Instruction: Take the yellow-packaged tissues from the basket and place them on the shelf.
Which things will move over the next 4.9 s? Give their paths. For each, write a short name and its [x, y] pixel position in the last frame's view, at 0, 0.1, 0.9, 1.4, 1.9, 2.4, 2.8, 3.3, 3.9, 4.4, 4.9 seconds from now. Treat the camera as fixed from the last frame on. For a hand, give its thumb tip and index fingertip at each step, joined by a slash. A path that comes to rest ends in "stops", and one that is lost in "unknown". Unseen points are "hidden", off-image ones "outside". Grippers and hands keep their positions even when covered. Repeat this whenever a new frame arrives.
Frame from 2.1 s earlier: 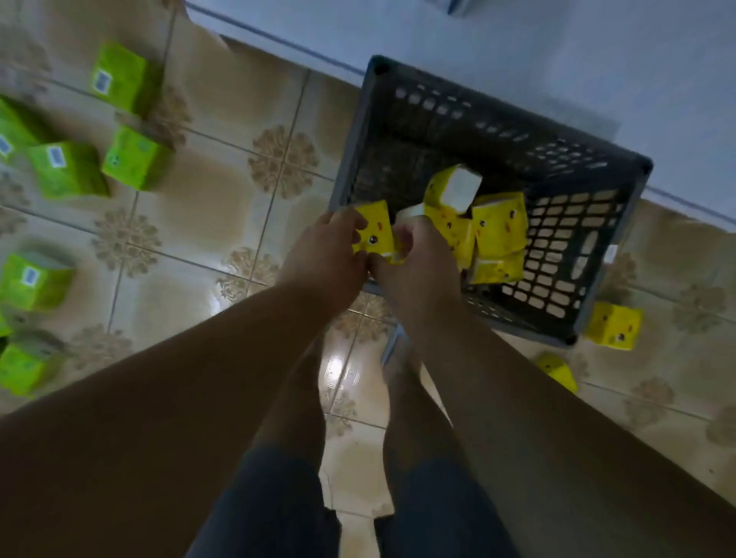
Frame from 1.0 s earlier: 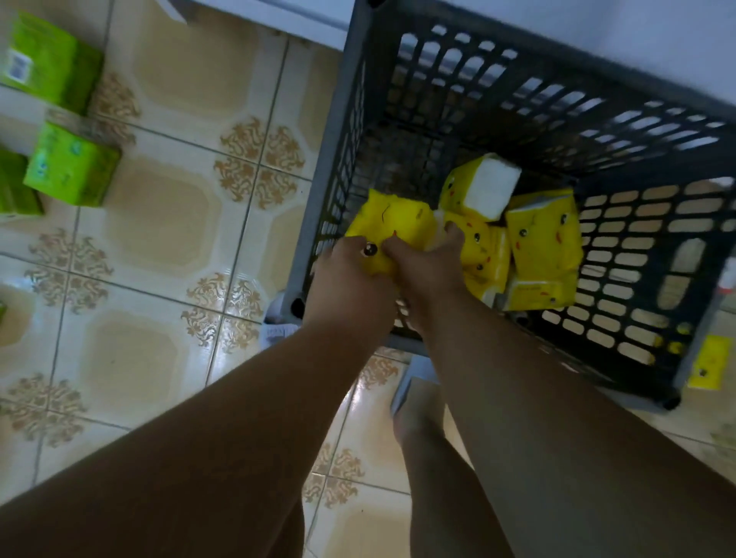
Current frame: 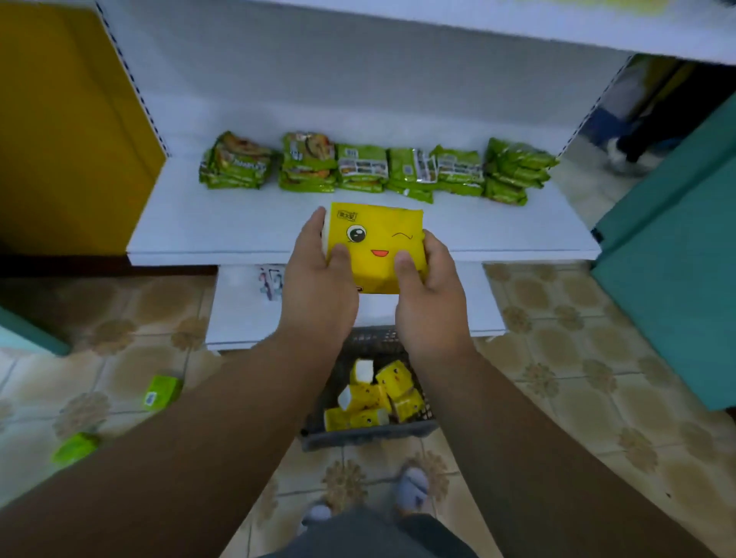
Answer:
yellow tissue pack with winking face: [376, 245] [395, 232] outside outside outside outside outside outside outside stops
left hand: [333, 241]/[316, 205] [346, 224]/[335, 183] outside outside outside outside outside outside outside [501, 138]/[505, 97] [397, 337]/[393, 315]
right hand: [403, 247]/[420, 228] [436, 233]/[449, 209] outside outside outside outside outside outside outside [523, 138]/[523, 91] [400, 332]/[397, 311]

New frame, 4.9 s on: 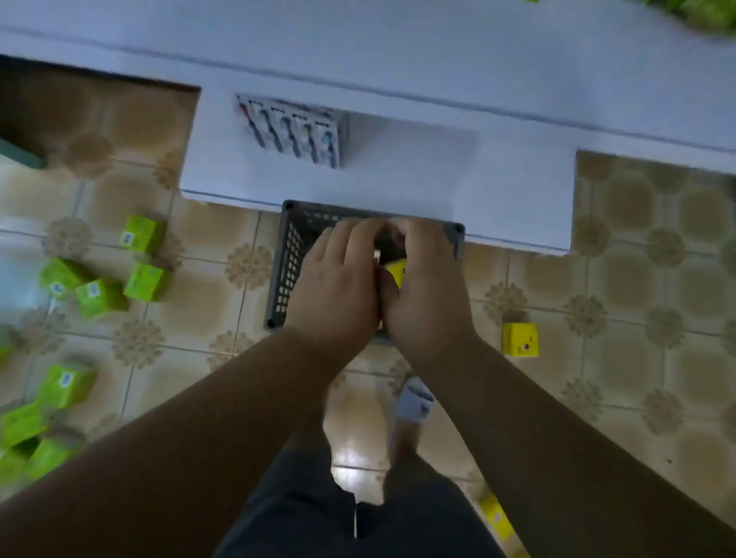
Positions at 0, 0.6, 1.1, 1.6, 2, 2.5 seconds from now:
yellow tissue pack with winking face: [354, 287] [354, 287] [360, 287] [348, 258] [301, 185] hidden
left hand: [372, 275]/[374, 232] [348, 303]/[351, 284] [348, 296]/[345, 270] [344, 276]/[333, 277] [258, 151]/[288, 152] unknown
right hand: [380, 268]/[384, 225] [349, 303]/[358, 284] [353, 292]/[363, 283] [347, 259]/[378, 256] [309, 187]/[348, 129] unknown

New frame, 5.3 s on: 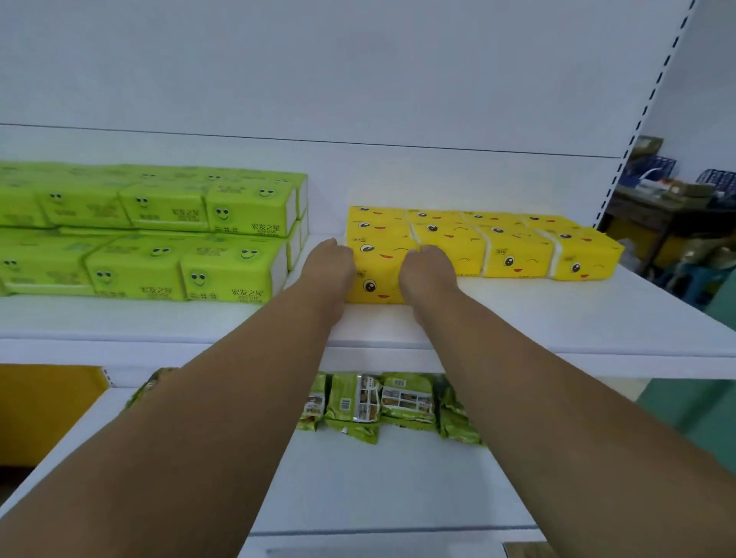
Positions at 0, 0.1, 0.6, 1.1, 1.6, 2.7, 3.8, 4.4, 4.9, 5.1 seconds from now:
yellow tissue pack with winking face: outside outside outside outside outside outside outside [493, 410] [485, 288] [472, 289]
right hand: [414, 258]/[417, 258] [429, 248]/[432, 252] [351, 361]/[392, 291] outside outside outside outside [582, 495]/[552, 399] [503, 303]/[538, 277] [498, 292]/[518, 274]

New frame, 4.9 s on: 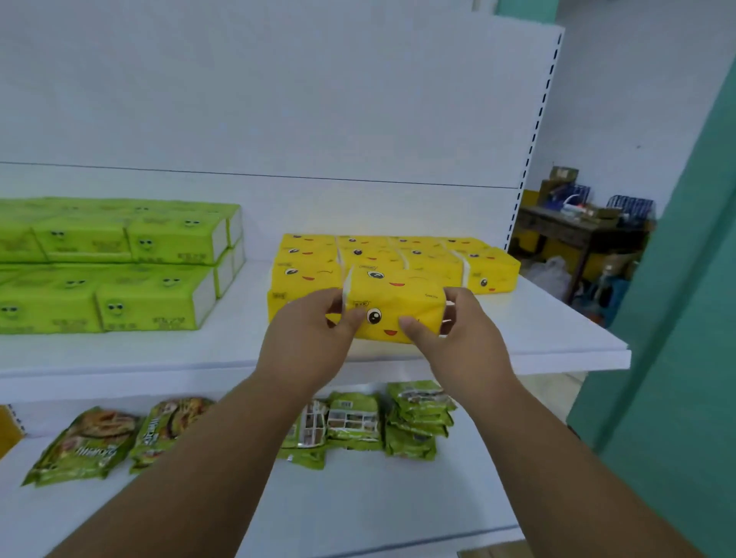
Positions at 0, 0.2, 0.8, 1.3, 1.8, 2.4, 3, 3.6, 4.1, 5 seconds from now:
yellow tissue pack with winking face: [393, 304] [393, 304] [379, 291] [373, 292] stops
left hand: [362, 304]/[362, 308] [372, 305]/[349, 312] [352, 306]/[340, 278] [352, 346]/[364, 331] outside outside outside outside outside outside
right hand: [399, 315]/[430, 292] [407, 307]/[426, 291] [397, 301]/[404, 277] [371, 353]/[385, 315] outside outside outside outside outside outside

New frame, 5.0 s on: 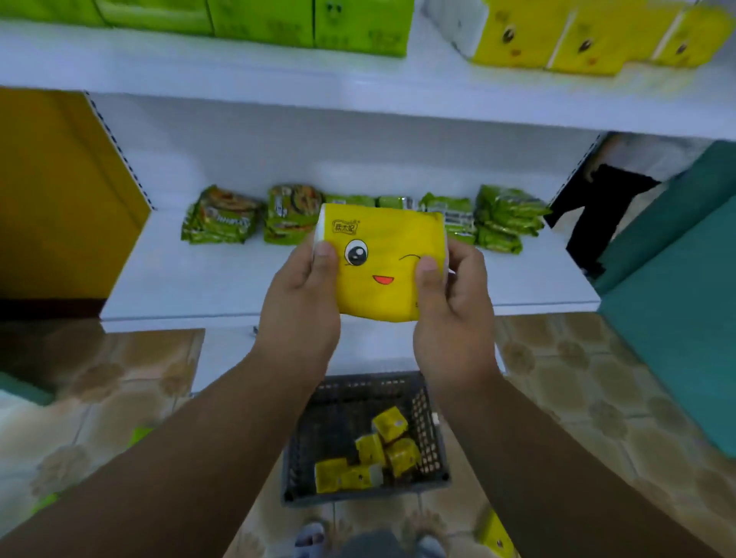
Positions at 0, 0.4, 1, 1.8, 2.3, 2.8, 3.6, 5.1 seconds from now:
yellow tissue pack with winking face: [382, 261] [557, 207] outside [683, 49] [681, 41] [671, 46] stops
yellow tissue pack with winking face: [370, 450] [370, 450] hidden hidden hidden hidden hidden [361, 412]
left hand: [319, 239]/[353, 237] [480, 178]/[518, 178] [708, 122]/outside [657, 63]/[654, 31] [660, 49]/[657, 13] [637, 85]/[654, 54] [357, 392]/[356, 381] [344, 425]/[347, 431]
right hand: [430, 256]/[429, 244] [639, 195]/[623, 181] outside [691, 64]/[714, 28] [683, 62]/[706, 26] [658, 93]/[681, 49] [359, 394]/[356, 375] [364, 414]/[372, 395]

